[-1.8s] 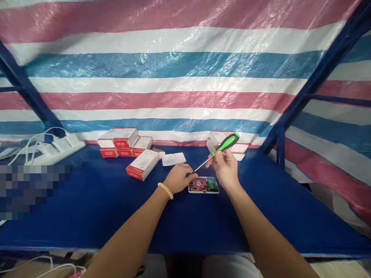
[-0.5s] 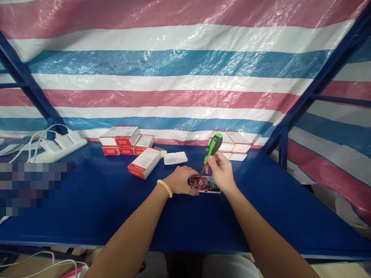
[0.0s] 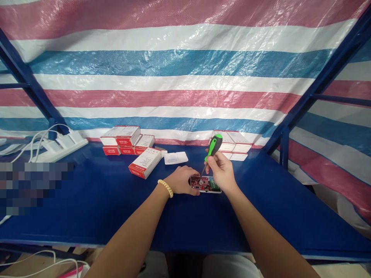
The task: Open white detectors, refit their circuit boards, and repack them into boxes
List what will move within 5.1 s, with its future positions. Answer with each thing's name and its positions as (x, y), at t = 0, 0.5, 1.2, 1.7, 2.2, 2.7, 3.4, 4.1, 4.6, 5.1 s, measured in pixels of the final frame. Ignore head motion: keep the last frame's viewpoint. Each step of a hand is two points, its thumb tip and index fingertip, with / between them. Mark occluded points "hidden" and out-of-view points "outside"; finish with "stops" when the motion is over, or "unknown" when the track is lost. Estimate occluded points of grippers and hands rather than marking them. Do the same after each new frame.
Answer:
green and black screwdriver: (211, 153) (211, 153) (210, 156) (206, 155) (212, 156) (207, 156) (205, 158) (201, 157) (203, 155) (206, 155)
left hand: (201, 196)/(200, 178) (200, 196)/(200, 179) (208, 179)/(205, 172) (202, 168)/(201, 178) (203, 173)/(205, 177) (203, 175)/(202, 178) (203, 175)/(202, 177) (203, 176)/(199, 179) (204, 198)/(198, 182) (207, 198)/(201, 180)
right hand: (208, 156)/(205, 153) (208, 156)/(205, 152) (201, 160)/(209, 162) (206, 159)/(201, 155) (204, 160)/(205, 153) (199, 163)/(206, 159) (197, 164)/(200, 160) (200, 163)/(199, 163) (202, 160)/(199, 158) (200, 161)/(211, 161)

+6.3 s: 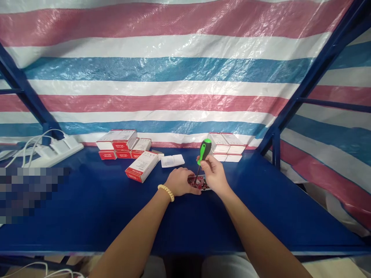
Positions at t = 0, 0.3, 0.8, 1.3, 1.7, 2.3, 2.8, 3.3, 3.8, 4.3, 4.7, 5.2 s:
green and black screwdriver: (202, 158) (205, 155) (219, 153) (216, 164) (215, 166) (219, 157) (209, 170) (211, 168) (217, 164) (216, 165) (216, 166) (222, 169)
white detector cover: (172, 161) (172, 161) (172, 161) (172, 161) (172, 161) (172, 161) (172, 161) (172, 161) (172, 161) (175, 160) (181, 153) (189, 170)
left hand: (203, 194)/(194, 179) (203, 195)/(196, 180) (204, 200)/(198, 175) (184, 168)/(188, 169) (199, 188)/(196, 175) (193, 191)/(196, 175) (194, 192)/(196, 177) (195, 193)/(195, 177) (191, 190)/(189, 175) (169, 166)/(170, 162) (179, 157)/(180, 157) (182, 156)/(185, 158)
right hand: (201, 160)/(199, 162) (204, 156)/(200, 157) (213, 151)/(214, 153) (211, 164)/(212, 164) (211, 167)/(212, 167) (215, 157)/(216, 154) (206, 171)/(204, 171) (206, 169)/(207, 171) (211, 166)/(212, 166) (215, 165)/(215, 161) (206, 163)/(208, 150) (193, 180)/(192, 161)

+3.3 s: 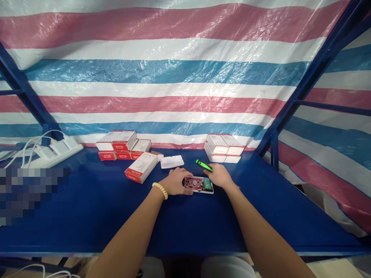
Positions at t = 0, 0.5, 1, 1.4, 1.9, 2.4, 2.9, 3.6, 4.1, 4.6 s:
green and black screwdriver: (209, 169) (215, 165) (215, 166) (215, 167) (220, 170) stops
detector base with red circuit board: (199, 185) (194, 182) (194, 183) (194, 183) (194, 183) (193, 185) (192, 175) stops
white detector cover: (172, 161) (172, 161) (174, 162) (180, 155) (188, 171) (193, 174) (192, 171) stops
left hand: (194, 194)/(194, 178) (190, 191)/(188, 176) (168, 167)/(169, 163) (178, 158)/(179, 158) (181, 157)/(184, 159) (185, 192)/(182, 157) (188, 179)/(179, 149) (191, 178)/(184, 154) (191, 178)/(183, 153) (189, 176)/(180, 152)
right hand: (205, 171)/(206, 172) (210, 167)/(211, 167) (213, 166)/(214, 163) (205, 164)/(207, 151) (192, 181)/(190, 162) (197, 183)/(195, 167) (198, 184)/(193, 169) (199, 186)/(192, 167) stops

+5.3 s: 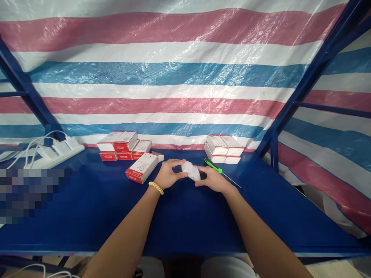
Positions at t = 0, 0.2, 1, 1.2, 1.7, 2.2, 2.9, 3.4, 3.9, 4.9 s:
detector base with red circuit board: (191, 173) (189, 171) (188, 174) (188, 174) (179, 166) (179, 169) (183, 172) stops
white detector cover: (191, 170) (189, 168) (188, 171) (188, 171) (179, 164) (180, 167) (183, 170) stops
left hand: (188, 173)/(187, 161) (183, 167)/(181, 159) (186, 175)/(184, 162) (187, 178)/(189, 166) (184, 169)/(179, 160) (183, 171)/(180, 160) (186, 174)/(185, 164) stops
right hand: (195, 184)/(188, 167) (195, 183)/(189, 168) (195, 173)/(194, 168) (191, 174)/(190, 167) (211, 167)/(206, 163) (208, 171)/(208, 171) (201, 175)/(201, 175) (197, 184)/(195, 182) (196, 182)/(194, 185) (194, 174)/(194, 177)

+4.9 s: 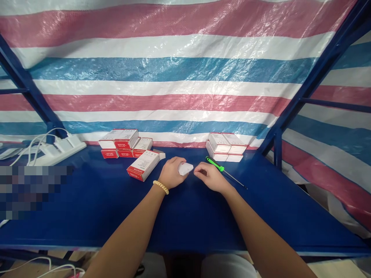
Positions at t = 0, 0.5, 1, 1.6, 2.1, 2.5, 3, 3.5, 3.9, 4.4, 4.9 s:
green and black screwdriver: (222, 169) (222, 169) (222, 169) (222, 169) (222, 169) (222, 169) (222, 169) (222, 169) (222, 169) (220, 167) (229, 152)
detector base with red circuit board: (185, 171) (185, 172) (185, 172) (186, 172) (186, 173) (187, 173) (187, 173) (187, 173) (189, 169) (186, 165) (183, 164)
left hand: (187, 171)/(186, 162) (187, 171)/(187, 165) (188, 172)/(188, 166) (189, 172)/(188, 166) (189, 173)/(189, 167) (188, 173)/(189, 167) (188, 173)/(189, 167) (193, 175)/(191, 166) (198, 172)/(193, 163) (192, 170)/(188, 159) (180, 167)/(183, 155)
right hand: (196, 172)/(195, 175) (192, 172)/(191, 175) (193, 170)/(192, 174) (194, 169)/(193, 173) (193, 172)/(193, 174) (194, 172)/(194, 174) (194, 172)/(193, 175) (192, 170)/(196, 169) (197, 162)/(198, 163) (213, 165)/(215, 163) (227, 147)/(227, 149)

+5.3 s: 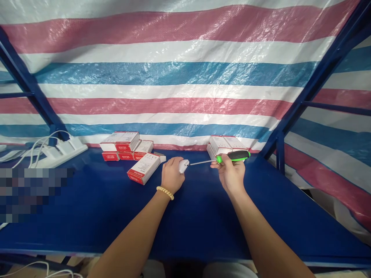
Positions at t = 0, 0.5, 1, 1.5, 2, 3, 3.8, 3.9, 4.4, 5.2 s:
green and black screwdriver: (224, 158) (222, 159) (221, 160) (218, 160) (216, 164) (215, 172) stops
detector base with red circuit board: (183, 168) (184, 168) (184, 172) (182, 169) (182, 171) (182, 174) stops
white detector cover: (183, 166) (184, 167) (184, 170) (182, 167) (182, 170) (182, 173) stops
left hand: (179, 171)/(183, 160) (179, 171)/(184, 160) (179, 173)/(184, 163) (182, 171)/(181, 163) (192, 178)/(179, 164) (186, 177)/(183, 167) stops
right hand: (222, 152)/(221, 155) (219, 153)/(221, 154) (217, 155)/(236, 149) (227, 153)/(232, 153) (222, 155)/(230, 158) (226, 161)/(225, 173) (225, 163)/(230, 173) (223, 162)/(229, 175) (223, 163)/(230, 176) (223, 160)/(227, 177)

